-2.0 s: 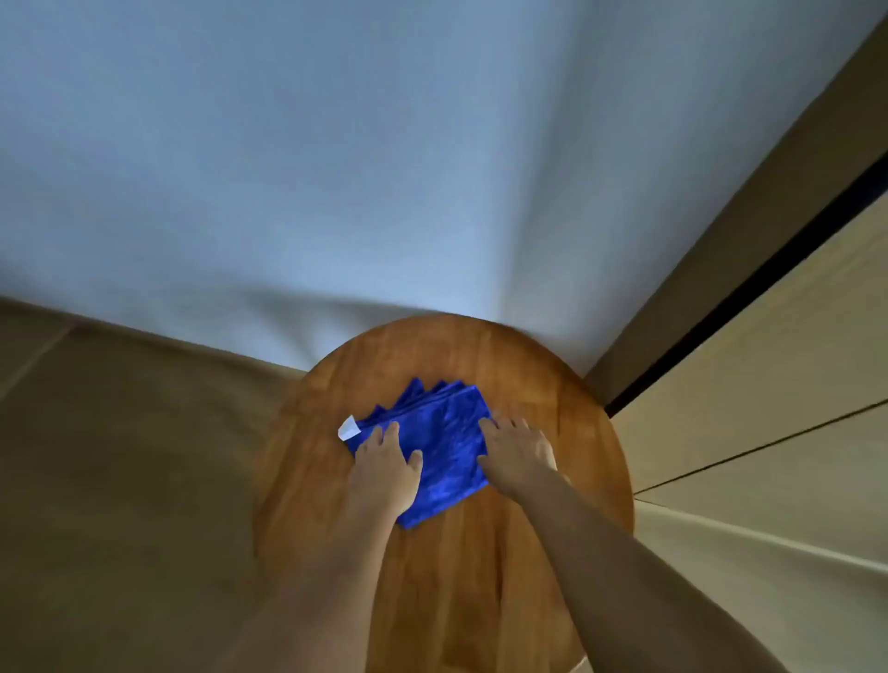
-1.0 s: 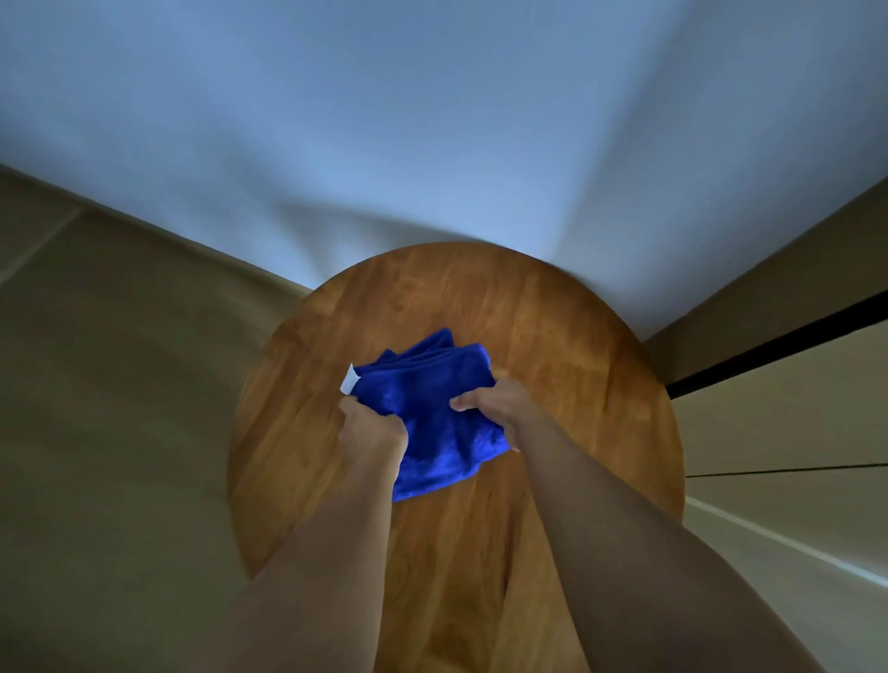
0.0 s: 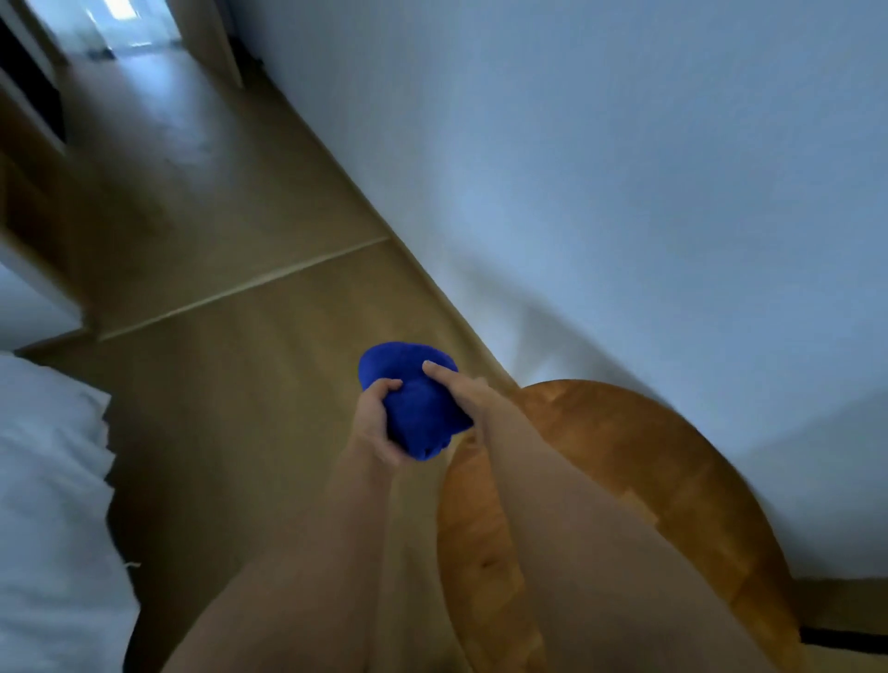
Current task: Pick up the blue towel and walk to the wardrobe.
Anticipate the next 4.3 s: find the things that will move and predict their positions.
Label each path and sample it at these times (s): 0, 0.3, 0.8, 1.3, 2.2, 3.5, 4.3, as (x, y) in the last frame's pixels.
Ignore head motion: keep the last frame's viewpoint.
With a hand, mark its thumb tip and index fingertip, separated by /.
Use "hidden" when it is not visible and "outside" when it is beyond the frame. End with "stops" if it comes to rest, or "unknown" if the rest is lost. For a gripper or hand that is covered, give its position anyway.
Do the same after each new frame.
blue towel: (413, 397) (306, 338) (176, 278) (172, 196) (137, 76) (118, 1) outside
left hand: (410, 386)/(429, 388) (288, 337)/(282, 345) (166, 286)/(161, 256) (151, 191)/(152, 185) (119, 74)/(120, 67) (107, 3)/(103, 0) outside
right hand: (419, 366)/(449, 386) (300, 329)/(321, 321) (178, 265)/(165, 264) (177, 186)/(172, 180) (138, 67)/(135, 63) outside outside

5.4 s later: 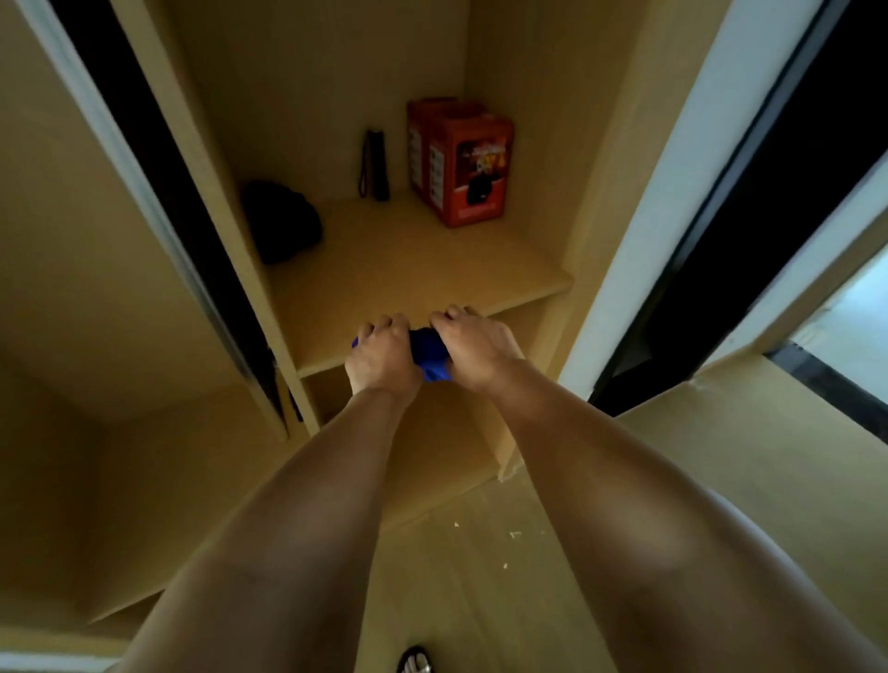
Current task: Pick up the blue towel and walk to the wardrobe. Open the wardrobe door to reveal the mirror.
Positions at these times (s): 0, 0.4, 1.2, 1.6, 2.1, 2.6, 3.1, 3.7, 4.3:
blue towel: (429, 351) (390, 273) (393, 284) (404, 297) stops
framed wardrobe mirror door: (139, 201) (139, 201) (139, 201) (139, 201) (108, 75) (119, 60) (113, 53) (100, 83) (80, 122)
left hand: (403, 361)/(404, 331) (373, 290)/(362, 252) (395, 323)/(365, 283) (338, 271)/(340, 270) (191, 309)/(179, 286) (168, 287)/(156, 234) (154, 277)/(161, 256) (147, 339)/(169, 326) (140, 455)/(182, 445)
right hand: (445, 356)/(433, 326) (415, 279)/(401, 247) (392, 323)/(400, 281) (371, 275)/(362, 271) (233, 295)/(222, 284) (194, 253)/(193, 228) (168, 245)/(187, 231) (158, 292)/(193, 297) (168, 391)/(209, 385)

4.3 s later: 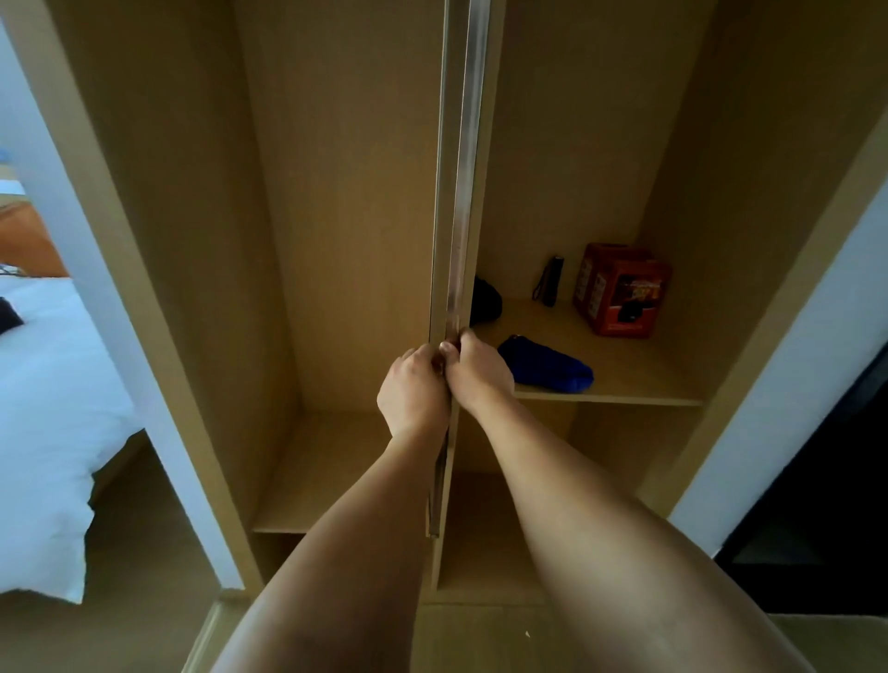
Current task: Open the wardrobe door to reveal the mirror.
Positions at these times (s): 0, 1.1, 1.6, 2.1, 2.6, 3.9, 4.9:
framed wardrobe mirror door: (452, 229) (453, 234) (455, 230) (484, 216) (479, 202) (464, 196) (450, 218)
left hand: (427, 356)/(438, 363) (438, 400)/(447, 407) (420, 401)/(438, 399) (426, 382)/(440, 368) (416, 354)/(406, 348) (360, 340)/(328, 303) (411, 374)/(401, 379)
right hand: (444, 336)/(451, 346) (455, 377)/(463, 383) (471, 376)/(474, 380) (551, 370)/(548, 373) (579, 353)/(587, 350) (547, 312)/(574, 299) (557, 339)/(579, 326)

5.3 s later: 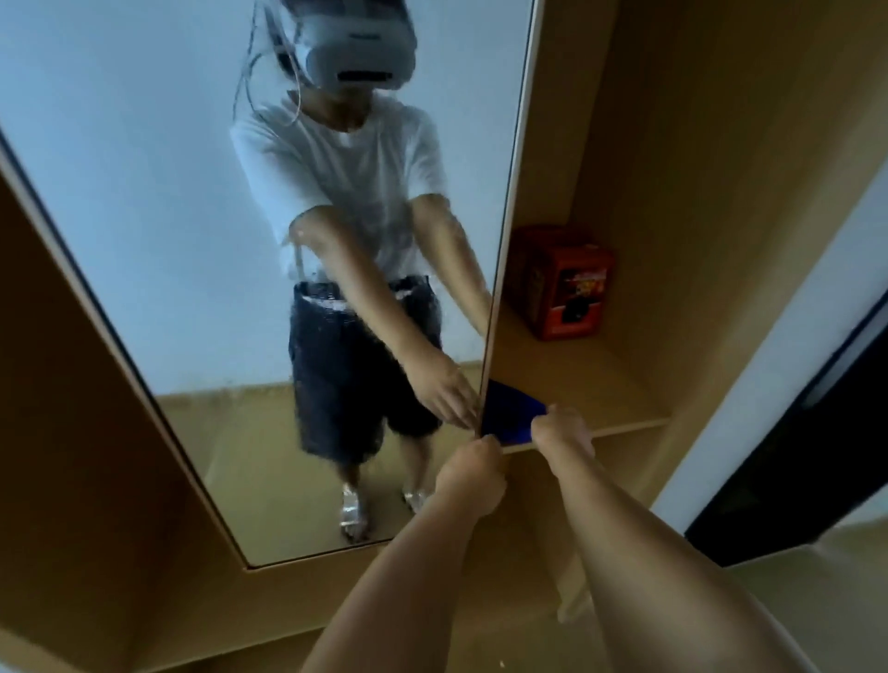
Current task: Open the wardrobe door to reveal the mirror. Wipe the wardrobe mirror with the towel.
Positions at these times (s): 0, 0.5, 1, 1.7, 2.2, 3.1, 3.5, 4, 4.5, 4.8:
blue towel: (508, 412) (498, 402) (521, 407) (557, 510) (464, 545) (330, 472) (233, 269) outside outside outside
framed wardrobe mirror door: (305, 236) (305, 236) (305, 236) (305, 236) (305, 236) (305, 236) (316, 69) (345, 182) (358, 133) (364, 117)
left hand: (483, 465)/(496, 448) (519, 450)/(502, 392) (559, 448)/(512, 391) (540, 418)/(527, 465) (426, 441)/(397, 463) (235, 373)/(263, 380) outside outside outside outside
right hand: (542, 415)/(552, 408) (525, 392)/(549, 405) (547, 392)/(546, 404) (557, 405)/(547, 435) (444, 488)/(485, 474) (282, 442)/(270, 458) (144, 178)/(216, 131) outside unknown

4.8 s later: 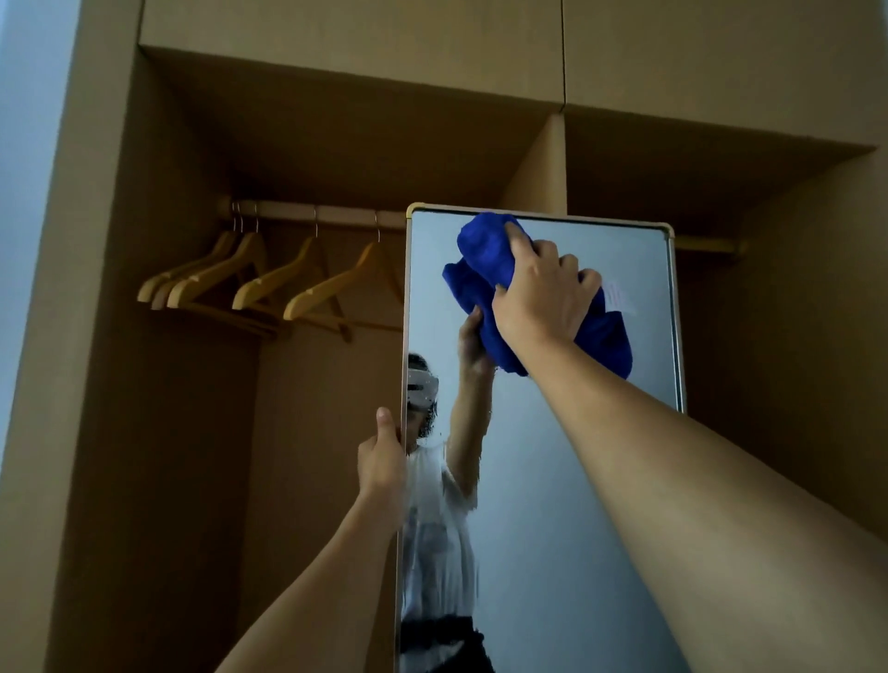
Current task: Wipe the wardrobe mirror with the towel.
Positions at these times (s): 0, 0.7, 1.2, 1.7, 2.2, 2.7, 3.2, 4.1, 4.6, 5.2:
blue towel: (544, 294) (491, 286) (487, 279) (487, 269) (556, 288) (557, 283) (677, 301) (619, 315) (552, 356) (515, 321)
framed wardrobe mirror door: (544, 500) (545, 489) (546, 486) (546, 481) (545, 482) (539, 482) (531, 486) (529, 488) (532, 493) (540, 493)
left hand: (382, 405)/(404, 434) (391, 403)/(408, 438) (391, 402)/(403, 443) (390, 402)/(405, 443) (387, 398)/(405, 445) (387, 398)/(410, 443) (387, 399)/(414, 439) (384, 399)/(410, 438) (385, 420)/(410, 463) (385, 428)/(412, 458)
right hand: (505, 274)/(520, 218) (440, 290)/(436, 236) (437, 277)/(424, 231) (438, 263)/(429, 215) (513, 268)/(523, 222) (515, 274)/(516, 224) (628, 280)/(655, 237) (563, 305)/(589, 255) (502, 378)/(506, 318) (470, 331)/(460, 267)

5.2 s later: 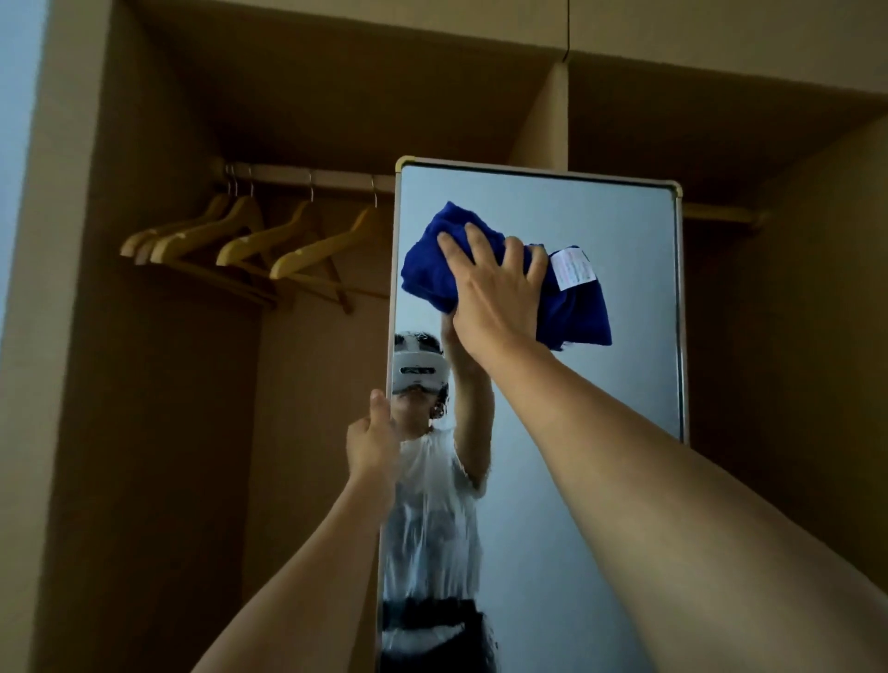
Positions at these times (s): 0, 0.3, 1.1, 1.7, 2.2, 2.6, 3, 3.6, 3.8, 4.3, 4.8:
blue towel: (506, 280) (484, 317) (484, 410) (487, 396) (550, 355) (567, 414) (593, 352) (633, 407) (660, 376) (657, 456) (605, 441)
left hand: (372, 391)/(400, 422) (377, 398)/(382, 420) (380, 421)/(405, 428) (376, 415)/(403, 431) (371, 411)/(393, 446) (369, 417)/(395, 448) (369, 416)/(394, 446) (368, 412)/(398, 448) (367, 412)/(398, 445) (368, 410)/(398, 451) (370, 443)/(393, 486)
right hand: (460, 291)/(449, 222) (443, 345)/(426, 285) (439, 429)/(427, 380) (444, 413)/(430, 368) (517, 370)/(504, 316) (530, 429)/(523, 376) (552, 362)/(559, 302) (587, 394)/(621, 344) (618, 356)/(658, 305) (616, 438)/(660, 393) (556, 440)/(586, 384)

